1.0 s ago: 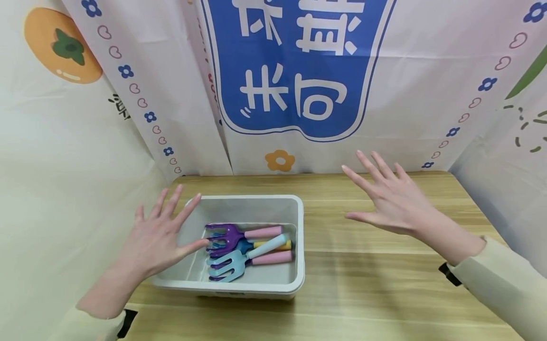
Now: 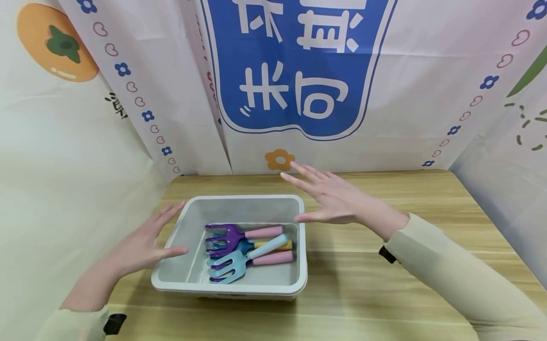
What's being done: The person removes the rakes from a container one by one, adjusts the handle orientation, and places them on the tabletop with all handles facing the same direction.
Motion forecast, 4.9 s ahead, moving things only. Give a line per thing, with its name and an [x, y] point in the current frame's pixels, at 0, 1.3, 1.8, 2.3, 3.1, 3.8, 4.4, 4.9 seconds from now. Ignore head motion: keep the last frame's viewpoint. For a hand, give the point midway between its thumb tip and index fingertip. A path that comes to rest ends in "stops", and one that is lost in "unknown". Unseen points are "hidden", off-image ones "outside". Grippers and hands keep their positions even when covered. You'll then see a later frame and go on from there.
light blue garden fork: [250, 255] [250, 255] [250, 255] [250, 256] [250, 262] [248, 259] [247, 255] [248, 240]
left hand: [179, 225] [180, 235] stops
right hand: [281, 197] [241, 228] [242, 245] [245, 252] [250, 257] [244, 254] [248, 253] [250, 238]

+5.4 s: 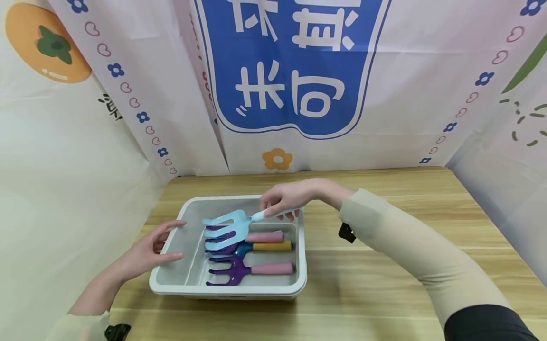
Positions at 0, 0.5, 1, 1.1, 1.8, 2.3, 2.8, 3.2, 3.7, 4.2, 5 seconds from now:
light blue garden fork: [256, 218] [282, 210] [322, 198] [327, 199] [342, 200] [345, 199] [343, 204] [343, 205] [341, 207] [338, 209] [337, 209]
right hand: [259, 217] [286, 211] [320, 202] [325, 204] [334, 202] [336, 201] [333, 204] [333, 205] [331, 206] [328, 210] [323, 208]

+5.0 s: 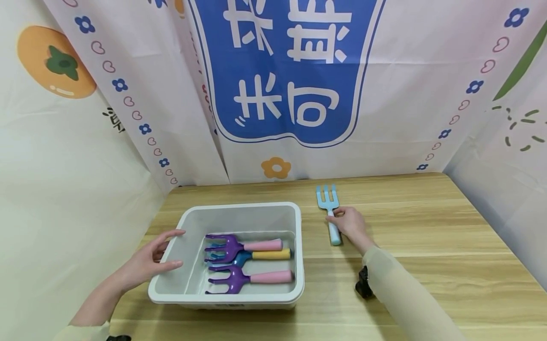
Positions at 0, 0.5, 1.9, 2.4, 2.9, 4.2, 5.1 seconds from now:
light blue garden fork: [331, 214] [319, 213] stops
right hand: [322, 215] [325, 211] [263, 201] [239, 222] [238, 247] [245, 250] [246, 247]

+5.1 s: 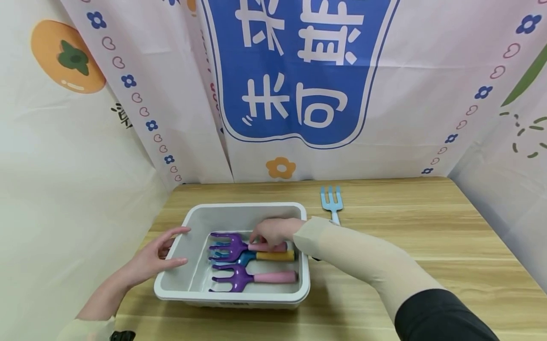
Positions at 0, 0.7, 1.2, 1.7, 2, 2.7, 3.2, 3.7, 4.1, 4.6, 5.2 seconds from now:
purple rake with pink handle: [248, 247] [248, 245] [248, 242] [246, 227] [252, 213] [288, 193] [328, 187] [354, 189] [363, 192] [365, 202] [366, 212]
right hand: [251, 246] [248, 245] [254, 241] [254, 226] [259, 216] [292, 203] [327, 198] [349, 202] [355, 204] [357, 213] [358, 220]

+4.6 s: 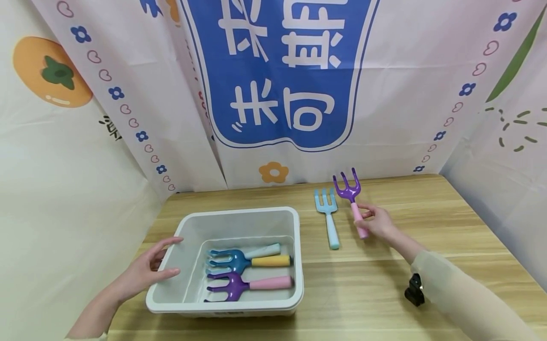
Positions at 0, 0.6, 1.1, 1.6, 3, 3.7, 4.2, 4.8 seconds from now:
purple rake with pink handle: [353, 204] [355, 213] stops
right hand: [350, 214] [351, 221] [352, 222] [350, 218] [276, 205] [243, 229] [238, 242] [245, 254]

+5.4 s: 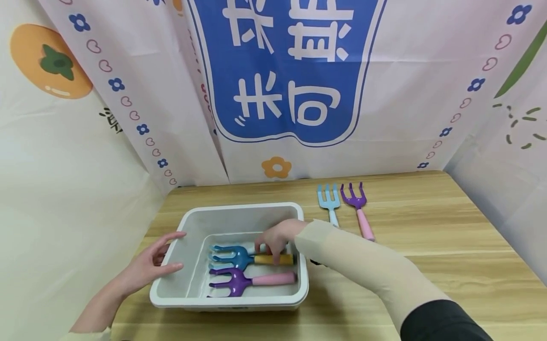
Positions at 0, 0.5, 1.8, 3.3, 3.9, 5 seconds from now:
blue rake with yellow handle: [254, 260] [254, 260] [251, 251] [271, 208] [321, 195] [379, 200]
right hand: [259, 259] [260, 260] [258, 248] [280, 215] [326, 207] [377, 211]

